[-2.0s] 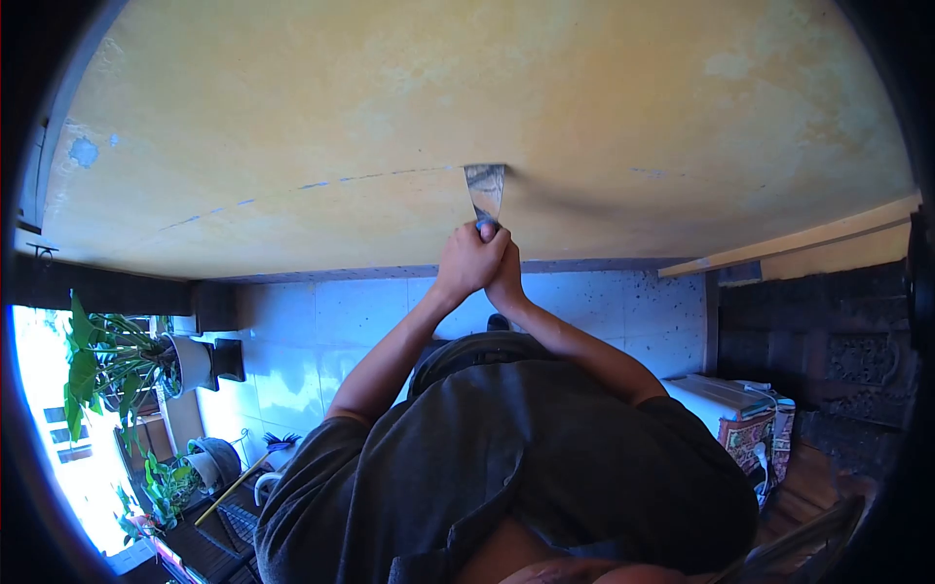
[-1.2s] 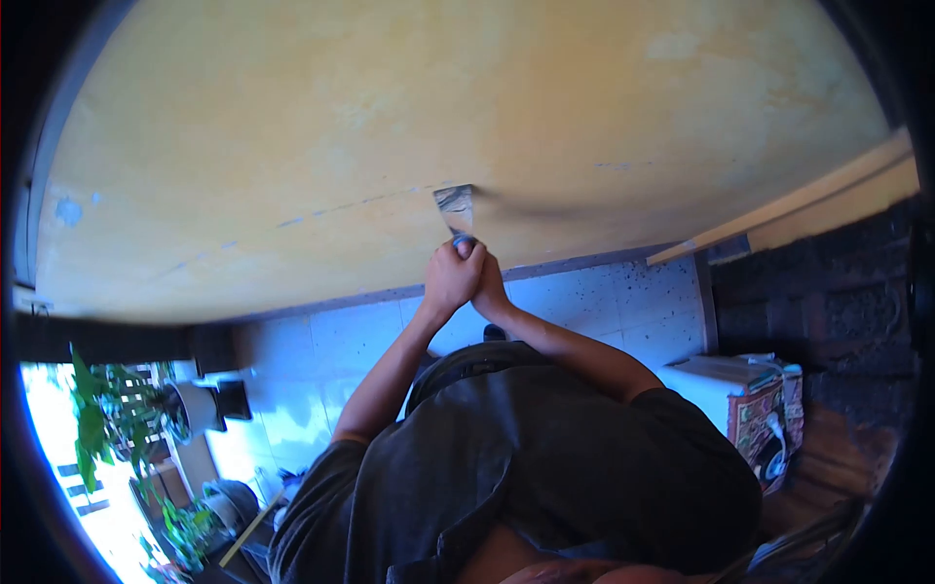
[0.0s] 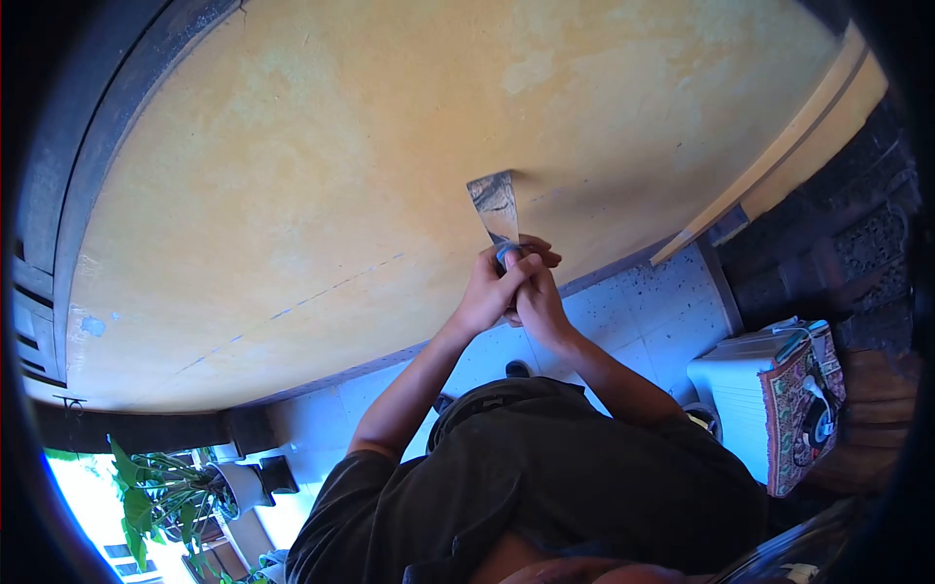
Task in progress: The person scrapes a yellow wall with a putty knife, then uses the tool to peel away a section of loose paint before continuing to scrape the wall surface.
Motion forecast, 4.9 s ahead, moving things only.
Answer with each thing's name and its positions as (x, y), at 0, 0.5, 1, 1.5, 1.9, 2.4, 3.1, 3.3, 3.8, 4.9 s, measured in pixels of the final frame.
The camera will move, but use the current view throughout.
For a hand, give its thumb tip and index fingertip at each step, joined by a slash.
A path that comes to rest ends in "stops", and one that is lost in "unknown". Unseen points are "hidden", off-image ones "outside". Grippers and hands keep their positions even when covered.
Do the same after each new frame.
metal putty knife with blue-black handle: (504, 238) (508, 217) (512, 221) (513, 225) (517, 220) (529, 201) (541, 192) (543, 163) (580, 89) (536, 65)
left hand: (532, 257)/(542, 252) (527, 223)/(548, 243) (531, 229)/(552, 251) (531, 232)/(552, 255) (535, 225)/(556, 249) (548, 210)/(567, 233) (560, 196)/(577, 228) (565, 171)/(584, 207) (604, 99)/(616, 147) (562, 70)/(579, 129)
right hand: (510, 259)/(498, 266) (523, 242)/(510, 232) (527, 247)/(514, 237) (525, 250)/(512, 243) (529, 245)/(517, 231) (542, 229)/(527, 219) (554, 214)/(537, 206) (556, 194)/(537, 188) (602, 122)/(574, 121) (565, 95)/(530, 115)

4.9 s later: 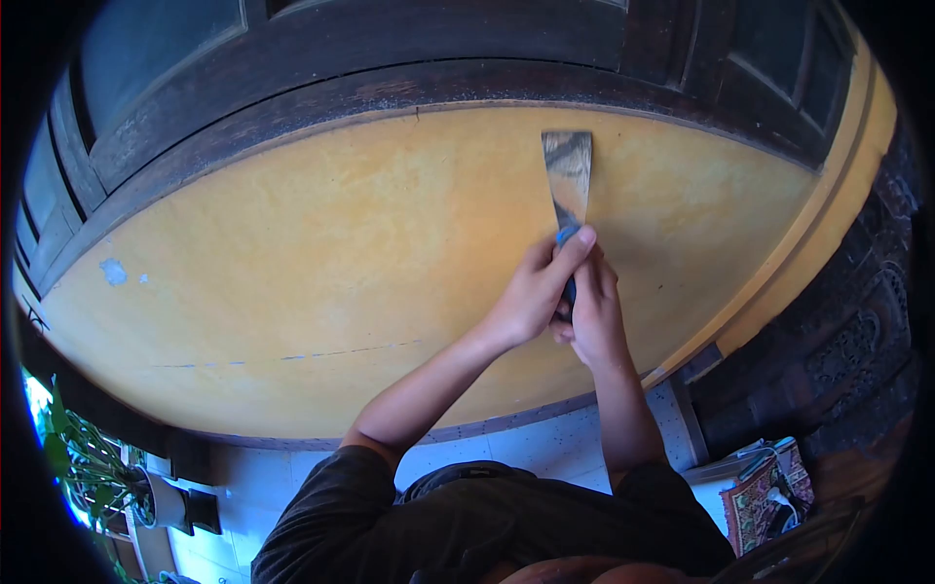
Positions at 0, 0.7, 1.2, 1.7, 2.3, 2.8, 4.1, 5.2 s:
metal putty knife with blue-black handle: (570, 220) (526, 234) (504, 214) (468, 212) (434, 254) (404, 275) (423, 316) (430, 273)
left hand: (587, 229)/(587, 268) (536, 242)/(549, 278) (509, 218)/(539, 255) (474, 221)/(509, 256) (435, 255)/(471, 285) (401, 271)/(439, 294) (460, 403)/(387, 330) (463, 351)/(450, 290)
right hand: (583, 244)/(557, 253) (534, 261)/(517, 253) (514, 244)/(496, 245) (479, 248)/(464, 243) (439, 280)/(432, 269) (408, 294)/(403, 278) (429, 354)/(414, 362) (431, 316)/(425, 298)

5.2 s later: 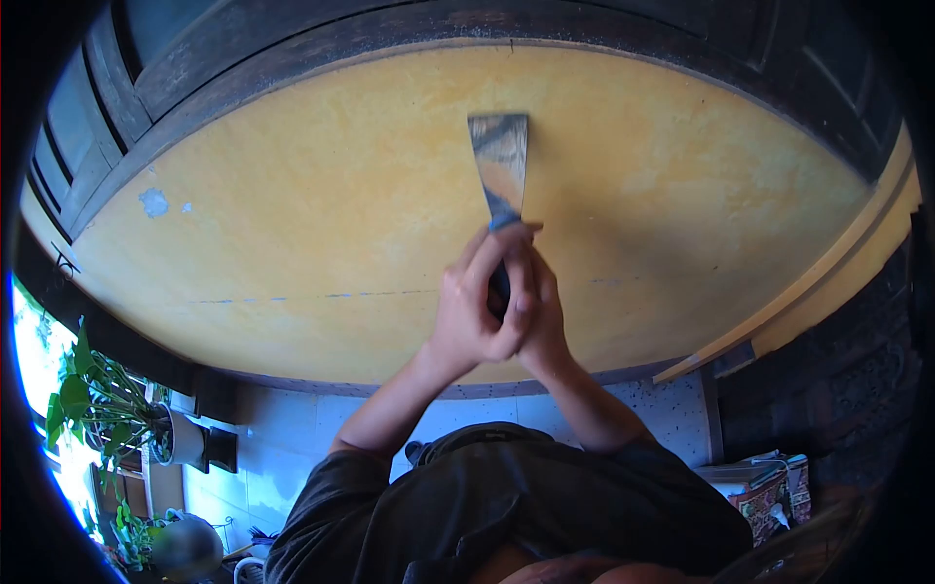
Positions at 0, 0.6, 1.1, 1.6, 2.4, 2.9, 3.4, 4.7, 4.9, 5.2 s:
metal putty knife with blue-black handle: (505, 212) (551, 307) (549, 308) (548, 283) (621, 322) (678, 322) (657, 342) (606, 334) (606, 339) (627, 329)
left hand: (536, 294)/(525, 231) (573, 355)/(564, 315) (570, 350)/(566, 321) (573, 335)/(567, 304) (646, 343)/(637, 329) (694, 351)/(674, 329) (676, 352)/(673, 363) (616, 340)/(613, 359) (616, 346)/(612, 365) (637, 336)/(633, 340)
right hand: (501, 257)/(493, 239) (548, 329)/(539, 322) (548, 327)/(539, 328) (545, 312)/(532, 308) (616, 355)/(598, 367) (684, 349)/(673, 340) (654, 373)/(652, 378) (592, 358)/(597, 362) (589, 364)/(592, 365) (622, 358)/(620, 354)

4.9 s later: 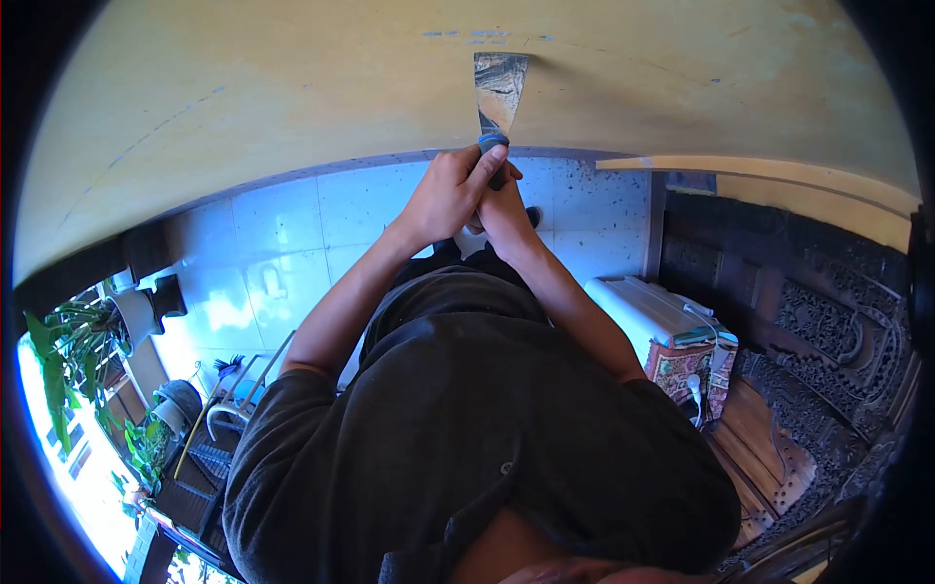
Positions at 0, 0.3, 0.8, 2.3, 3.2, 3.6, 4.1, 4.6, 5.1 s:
metal putty knife with blue-black handle: (494, 130) (533, 119) (615, 97) (577, 83) (517, 93) (516, 121) (518, 111) (483, 105) (465, 84)
left hand: (501, 147)/(500, 173) (543, 140)/(541, 141) (627, 112)/(648, 115) (588, 102)/(617, 125) (523, 112)/(542, 125) (523, 137)/(528, 159) (423, 260)/(414, 249) (414, 252)/(401, 256) (479, 143)/(494, 123)
right hand: (463, 165)/(471, 166) (520, 163)/(520, 154) (630, 130)/(641, 107) (591, 127)/(610, 99) (513, 129)/(510, 110) (512, 155)/(501, 139) (515, 137)/(501, 153) (477, 134)/(471, 152) (458, 127)/(440, 140)

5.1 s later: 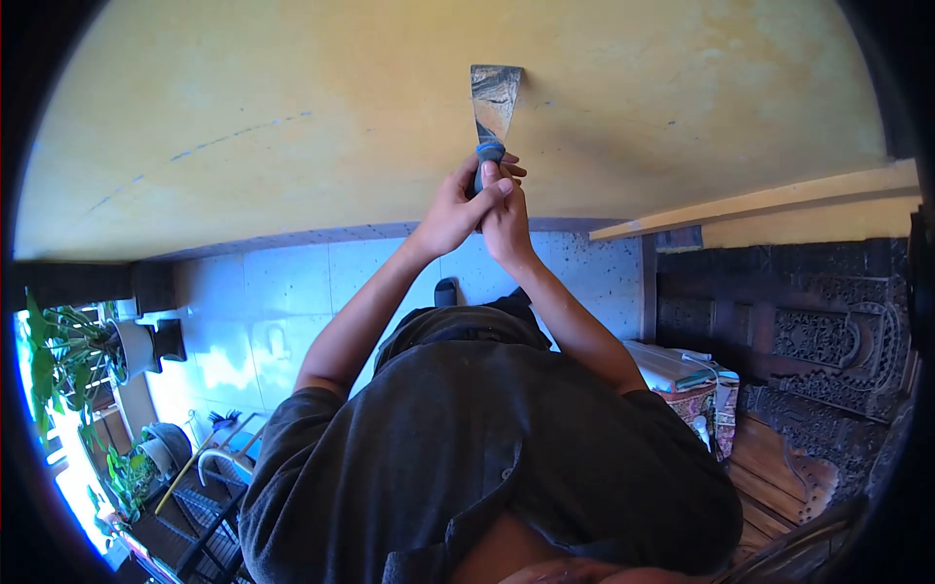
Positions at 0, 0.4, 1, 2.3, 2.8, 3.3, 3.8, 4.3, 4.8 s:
metal putty knife with blue-black handle: (491, 139) (482, 161) (483, 169) (497, 166) (495, 172) (492, 174) (493, 171) stops
left hand: (502, 181)/(511, 171) (497, 185)/(503, 200) (496, 187)/(500, 203) (510, 187)/(515, 202) (508, 192)/(513, 206) (507, 192)/(511, 207) (507, 189)/(511, 203) stops
right hand: (486, 170)/(470, 183) (483, 189)/(470, 190) (484, 192)/(472, 186) (498, 193)/(484, 191) (498, 196)/(484, 192) (495, 195)/(483, 191) (493, 194)/(483, 190) (499, 189)/(487, 183) (500, 190)/(490, 183)

